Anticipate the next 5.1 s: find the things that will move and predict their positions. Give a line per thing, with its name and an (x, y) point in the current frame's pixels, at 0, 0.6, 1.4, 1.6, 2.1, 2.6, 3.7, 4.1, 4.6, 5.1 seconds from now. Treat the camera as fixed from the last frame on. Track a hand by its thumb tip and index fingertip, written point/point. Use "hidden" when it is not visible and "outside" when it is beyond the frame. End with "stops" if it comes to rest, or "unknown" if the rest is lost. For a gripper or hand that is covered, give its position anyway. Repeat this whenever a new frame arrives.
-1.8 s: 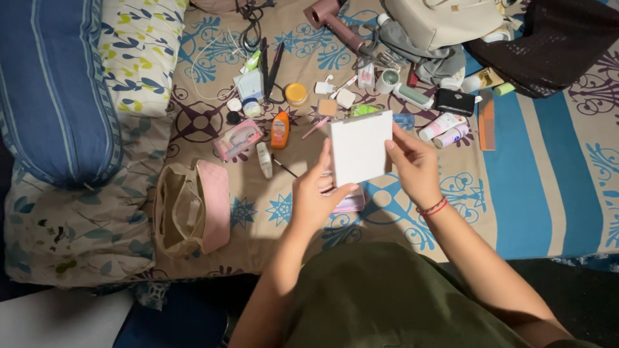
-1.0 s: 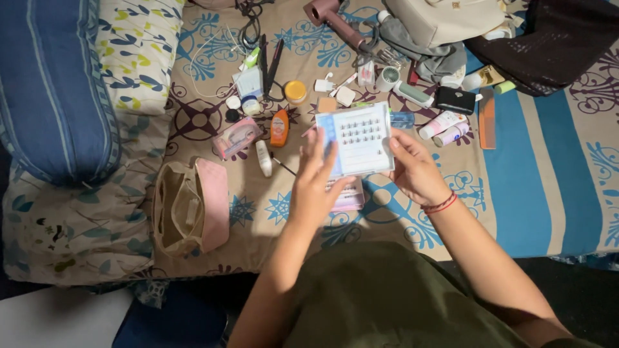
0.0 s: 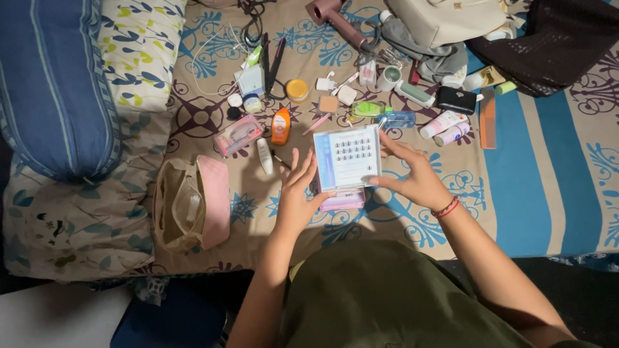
clear blue-and-white case with rows of lashes: (347, 158) (350, 155) (345, 157) (346, 161) (344, 180) (343, 180) stops
left hand: (334, 195)/(315, 156) (336, 192)/(316, 152) (334, 190)/(317, 155) (336, 190)/(320, 159) (336, 204)/(323, 177) (336, 207)/(322, 180) (230, 130)/(212, 116) (235, 103)/(221, 90) (237, 104)/(224, 93) (237, 110)/(229, 103)
right hand: (367, 184)/(377, 133) (372, 190)/(383, 127) (360, 178)/(373, 130) (363, 161)/(369, 137) (355, 176)/(360, 161) (356, 178)/(361, 163) (265, 122)/(266, 90) (278, 116)/(268, 83) (269, 95)/(256, 73) (268, 119)/(265, 69)

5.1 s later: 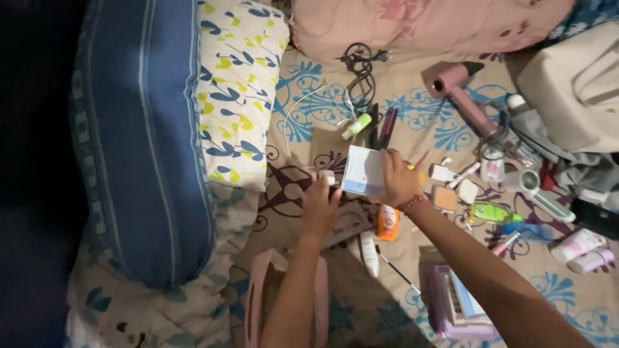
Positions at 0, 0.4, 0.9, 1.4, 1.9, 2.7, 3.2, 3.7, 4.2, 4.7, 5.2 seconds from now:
clear blue-and-white lash case, nearly empty: (365, 171) (409, 212) (485, 291) (556, 328) outside outside outside outside outside outside outside
left hand: (342, 191)/(326, 174) (373, 209)/(369, 193) (438, 247)/(437, 228) (476, 300)/(470, 273) (485, 330)/(474, 299) (485, 336)/(488, 311) (514, 331)/(503, 297) outside/(493, 314) outside/(487, 305) (497, 342)/(487, 294) (486, 330)/(478, 287)
right hand: (372, 201)/(383, 148) (396, 240)/(439, 195) (505, 285)/(498, 258) (557, 318)/(573, 281) (574, 345)/(593, 311) outside/(568, 323) outside/(553, 328) outside/(565, 321) (564, 339)/(560, 307) (567, 338)/(564, 306) (562, 338)/(561, 303)

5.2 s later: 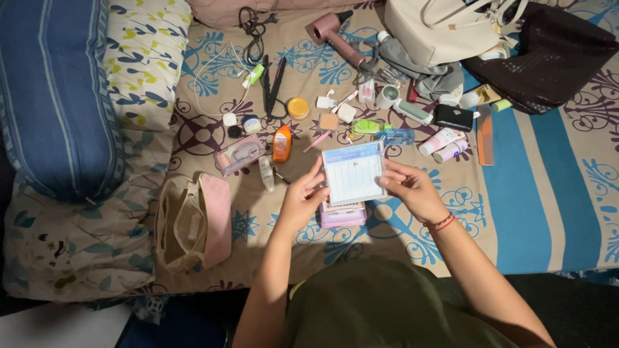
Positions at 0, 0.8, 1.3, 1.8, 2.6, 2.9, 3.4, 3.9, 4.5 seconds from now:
clear blue-and-white lash case, nearly empty: (355, 173) (355, 170) (354, 170) (352, 171) (364, 176) (342, 163) (351, 164) (356, 170) (353, 172)
left hand: (329, 190)/(319, 157) (334, 192)/(317, 156) (331, 193)/(314, 157) (328, 192)/(313, 156) (353, 205)/(334, 166) (339, 192)/(311, 163) (340, 201)/(317, 167) (355, 198)/(347, 176) (369, 203)/(367, 184)
right hand: (379, 181)/(379, 157) (380, 174)/(382, 151) (381, 175)/(382, 152) (376, 177)/(378, 152) (382, 148)/(381, 140) (375, 171)/(377, 139) (379, 181)/(380, 144) (360, 180)/(366, 150) (378, 172)/(372, 153)

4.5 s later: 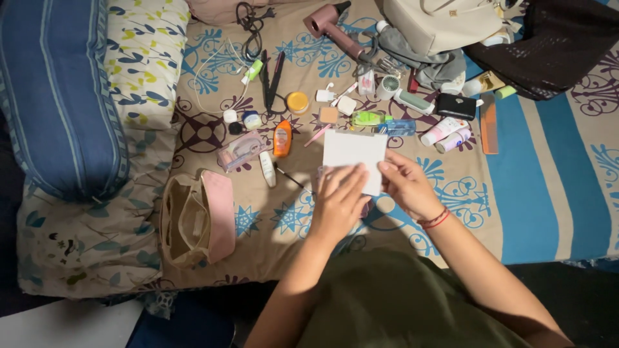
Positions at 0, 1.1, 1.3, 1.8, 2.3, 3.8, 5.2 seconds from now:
clear blue-and-white lash case, nearly empty: (353, 162) (363, 162) (360, 159) (354, 160) (363, 162) (350, 181) (347, 189)
left hand: (370, 193)/(368, 174) (360, 198)/(334, 156) (370, 190)/(358, 161) (373, 194)/(373, 171) (344, 197)/(328, 154) (343, 206)/(329, 179) (346, 213)/(326, 175)
right hand: (379, 162)/(372, 143) (375, 157)/(379, 135) (364, 168)/(349, 152) (378, 163)/(364, 147) (393, 159)/(383, 137) (367, 176)/(366, 174) (337, 170)/(339, 170)

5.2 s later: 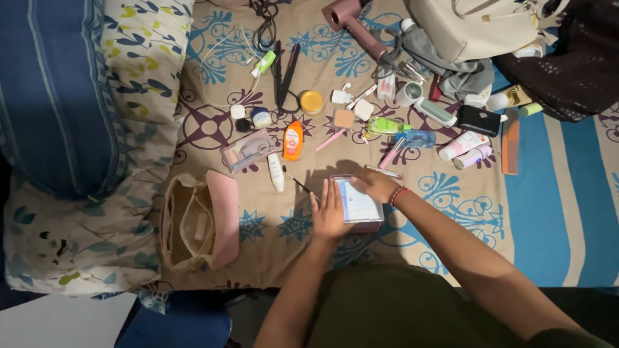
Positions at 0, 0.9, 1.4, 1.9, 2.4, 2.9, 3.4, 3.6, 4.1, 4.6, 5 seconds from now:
pink holographic eyelash box: (248, 151) (248, 151) (248, 151) (248, 151) (248, 151) (262, 158) (261, 159) (258, 158) (292, 161) (358, 165) (374, 179)
left hand: (354, 223)/(336, 182) (347, 230)/(331, 174) (343, 204)/(313, 169) (274, 188)/(243, 167) (248, 175)/(212, 147) (252, 184)/(237, 149) (249, 182)/(240, 152) (246, 182)/(234, 147) (268, 190)/(257, 141) (326, 198)/(318, 140) (340, 213)/(335, 155)
right hand: (349, 178)/(350, 176) (371, 228)/(374, 168) (364, 206)/(379, 163) (321, 181)/(333, 141) (264, 175)/(268, 132) (283, 168)/(268, 136) (279, 164)/(265, 137) (279, 172)/(268, 136) (318, 180)/(312, 131) (380, 188)/(400, 134) (397, 204)/(421, 146)

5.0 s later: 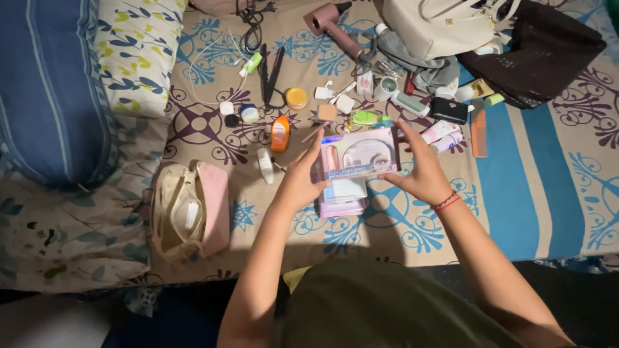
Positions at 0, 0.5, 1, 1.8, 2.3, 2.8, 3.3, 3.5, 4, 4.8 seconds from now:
left hand: (328, 189)/(321, 132) (329, 198)/(321, 141) (332, 189)/(320, 135) (330, 198)/(318, 144) (329, 195)/(319, 145) (330, 194)/(321, 146) (330, 194)/(321, 145) stops
right hand: (381, 178)/(399, 119) (382, 187)/(400, 131) (383, 180)/(409, 125) (381, 187)/(396, 139) (383, 183)/(397, 136) (384, 185)/(398, 137) (385, 184)/(398, 136) (384, 182)/(397, 135) (386, 181)/(398, 135) (388, 182)/(402, 135)

